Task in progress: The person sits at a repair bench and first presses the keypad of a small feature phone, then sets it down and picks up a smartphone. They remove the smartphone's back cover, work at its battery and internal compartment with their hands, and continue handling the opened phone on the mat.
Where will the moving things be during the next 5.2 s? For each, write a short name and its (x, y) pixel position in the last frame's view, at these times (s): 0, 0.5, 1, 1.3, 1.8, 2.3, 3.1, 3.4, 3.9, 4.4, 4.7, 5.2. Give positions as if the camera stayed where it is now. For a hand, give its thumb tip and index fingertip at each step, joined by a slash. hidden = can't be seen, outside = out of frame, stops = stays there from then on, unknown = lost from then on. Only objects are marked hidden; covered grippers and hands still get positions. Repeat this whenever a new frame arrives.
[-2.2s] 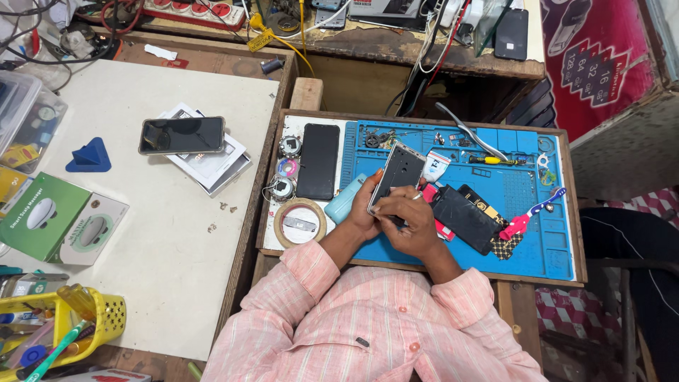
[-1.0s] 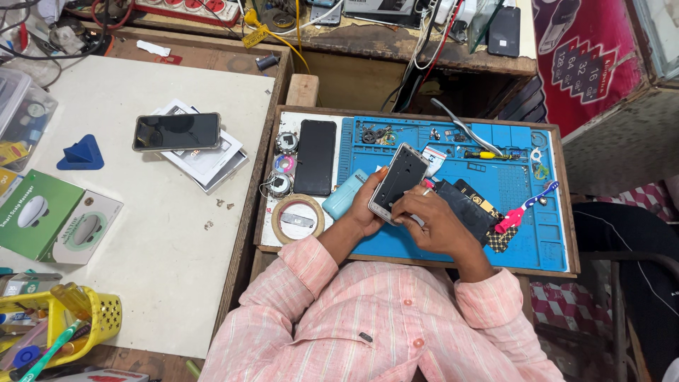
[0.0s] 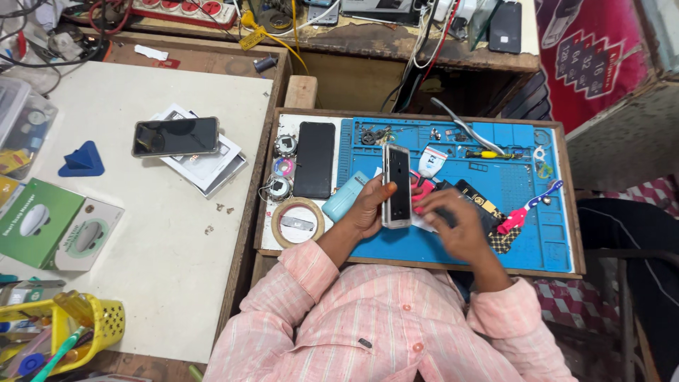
silver smartphone with black screen: (397, 187) (401, 196) (423, 220) (442, 232) (416, 223) (411, 218) (396, 210) (405, 221) stops
left hand: (393, 184)/(407, 170) (419, 227)/(396, 171) (431, 269)/(429, 188) (380, 214)/(436, 186) (408, 193)/(447, 211) (404, 192)/(442, 209) (378, 181)/(418, 186) (392, 190)/(427, 193) (392, 192)/(424, 198) (393, 178)/(421, 185) (392, 177)/(426, 183) (399, 191)/(428, 196)
right hand: (428, 215)/(428, 212) (446, 210)/(430, 215) (459, 201)/(444, 208) (481, 201)/(468, 212) (446, 198)/(450, 201) (469, 193)/(461, 189) (470, 184)/(471, 178) (446, 180)/(451, 173) (419, 179)/(422, 173) (392, 214)/(393, 209) (397, 210)/(399, 206) (439, 196)/(444, 192)

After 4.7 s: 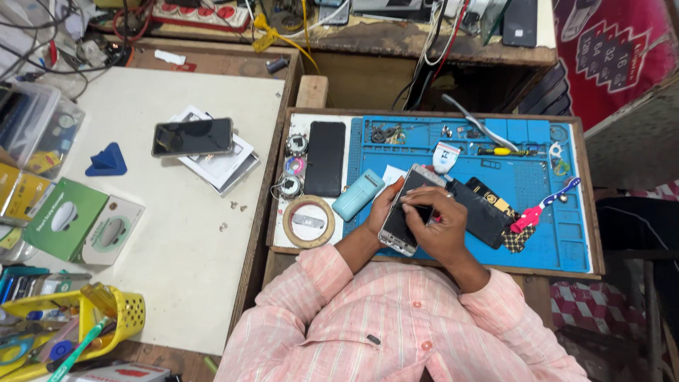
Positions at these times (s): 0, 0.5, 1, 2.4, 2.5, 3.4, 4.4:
silver smartphone with black screen: (411, 210) (412, 214) (412, 212) (416, 211) (416, 213) (411, 196) (417, 226)
left hand: (403, 174)/(437, 180) (410, 187)/(439, 193) (411, 192)/(443, 191) (423, 206)/(423, 168) (424, 203)/(421, 168) (438, 224)/(406, 158) (422, 192)/(450, 219)
right hand: (407, 206)/(409, 202) (451, 192)/(455, 188) (456, 186)/(466, 180) (459, 188)/(453, 184) (456, 192)/(449, 187) (417, 240)/(426, 199) (443, 232)/(455, 182)

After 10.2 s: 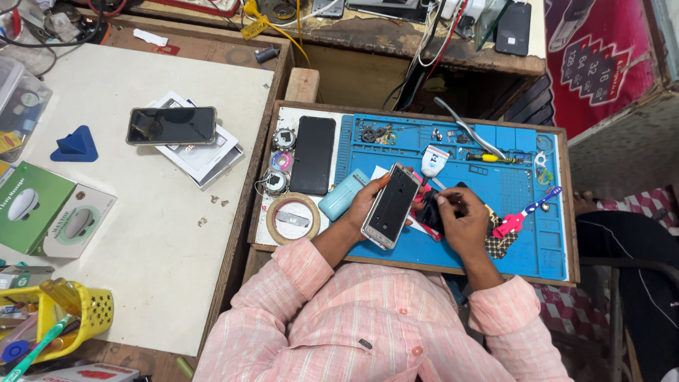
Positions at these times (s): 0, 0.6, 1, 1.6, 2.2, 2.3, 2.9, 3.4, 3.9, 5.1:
left hand: (387, 172)/(414, 166) (379, 184)/(411, 189) (377, 185)/(406, 192) (381, 175)/(407, 176) (379, 170)/(411, 167) (380, 170)/(411, 168) (376, 167)/(407, 161) (378, 169)/(411, 165) (374, 169)/(404, 159) (387, 219)/(381, 171)
right hand: (441, 196)/(442, 192) (417, 172)/(422, 164) (407, 174)/(412, 169) (384, 197)/(387, 193) (366, 223)/(369, 222) (370, 216)/(373, 215) (357, 235)/(361, 234) (362, 232)/(363, 228) (423, 204)/(420, 198) (381, 257)/(399, 219)

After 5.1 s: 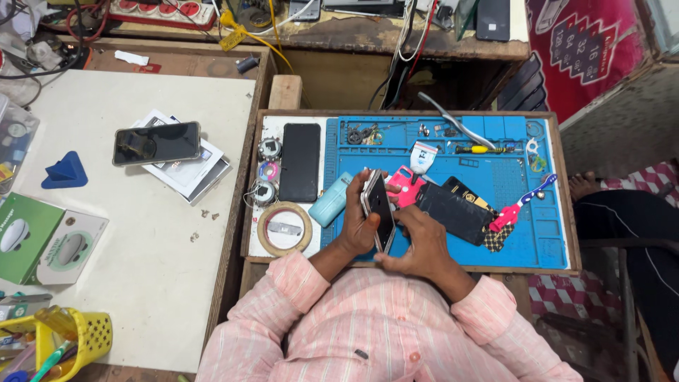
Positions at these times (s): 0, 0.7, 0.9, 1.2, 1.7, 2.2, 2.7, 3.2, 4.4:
left hand: (377, 219)/(368, 171) (369, 201)/(372, 165) (373, 205)/(371, 161) (390, 213)/(373, 156) (396, 212)/(375, 155) (394, 212)/(376, 158) (391, 213)/(371, 165) (392, 212)/(378, 164) (394, 209)/(379, 162)
right hand: (376, 258)/(392, 218) (380, 247)/(394, 212) (385, 243)/(396, 209) (384, 242)/(396, 209) (383, 242)/(392, 196) (383, 243)/(394, 202) (395, 243)/(413, 206) stops

